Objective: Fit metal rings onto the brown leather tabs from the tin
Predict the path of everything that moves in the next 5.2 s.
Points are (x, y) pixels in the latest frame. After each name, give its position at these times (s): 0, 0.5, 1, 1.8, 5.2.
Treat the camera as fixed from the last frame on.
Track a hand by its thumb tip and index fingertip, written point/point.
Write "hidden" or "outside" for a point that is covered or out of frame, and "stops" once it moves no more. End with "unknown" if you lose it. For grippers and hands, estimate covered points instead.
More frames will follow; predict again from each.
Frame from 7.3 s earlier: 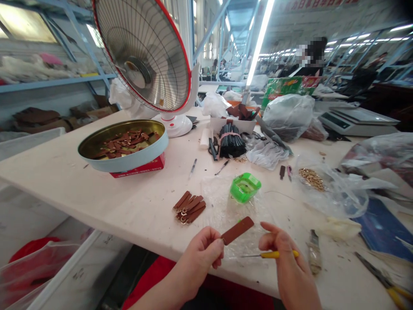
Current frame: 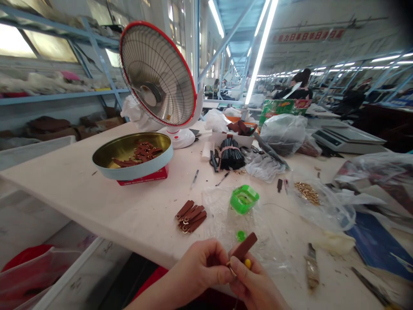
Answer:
yellow-handled awl: (247, 264) (255, 273) (249, 273) (264, 234) hidden
brown leather tab: (243, 248) (253, 257) (249, 253) (229, 226) hidden
left hand: (237, 274)/(224, 266) (234, 270)/(221, 263) (235, 264)/(225, 264) (219, 237)/(214, 238) (173, 216)/(184, 216)
right hand: (232, 257)/(230, 263) (236, 256)/(232, 269) (232, 254)/(230, 269) (268, 222)/(259, 226) unknown

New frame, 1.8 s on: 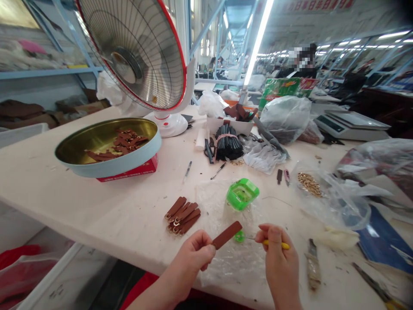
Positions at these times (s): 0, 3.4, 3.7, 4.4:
yellow-handled awl: (267, 243) hidden (250, 308) (241, 293)
brown leather tab: hidden (153, 275) (235, 270) (244, 263)
left hand: (214, 251)/(208, 252) (145, 245)/(163, 240) (219, 285)/(211, 271) (213, 278)/(210, 290)

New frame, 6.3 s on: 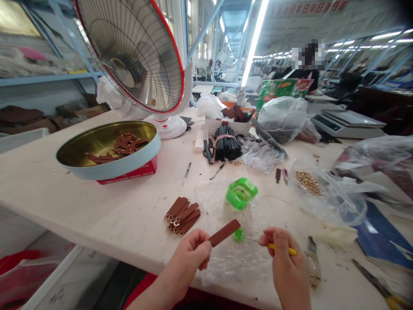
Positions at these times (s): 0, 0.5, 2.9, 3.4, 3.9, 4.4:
yellow-handled awl: (272, 246) (287, 257) hidden outside (243, 296) (241, 287)
brown leather tab: hidden hidden (146, 186) (239, 267) (240, 257) (238, 252)
left hand: (211, 245)/(206, 250) (221, 244)/(214, 249) (139, 186)/(144, 186) (206, 292)/(205, 288) (214, 281)/(209, 293) (216, 277)/(211, 285)
right hand: (280, 232)/(268, 238) (301, 241)/(280, 254) unknown

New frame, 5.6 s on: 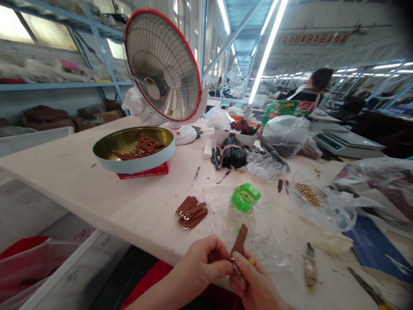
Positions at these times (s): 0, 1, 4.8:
yellow-handled awl: (251, 262) (256, 254) (248, 250)
left hand: (235, 267)/(225, 259) (228, 252)/(224, 252) (222, 251)/(216, 251)
right hand: (235, 251)/(231, 258) (245, 239)/(240, 253) (231, 234)/(229, 245)

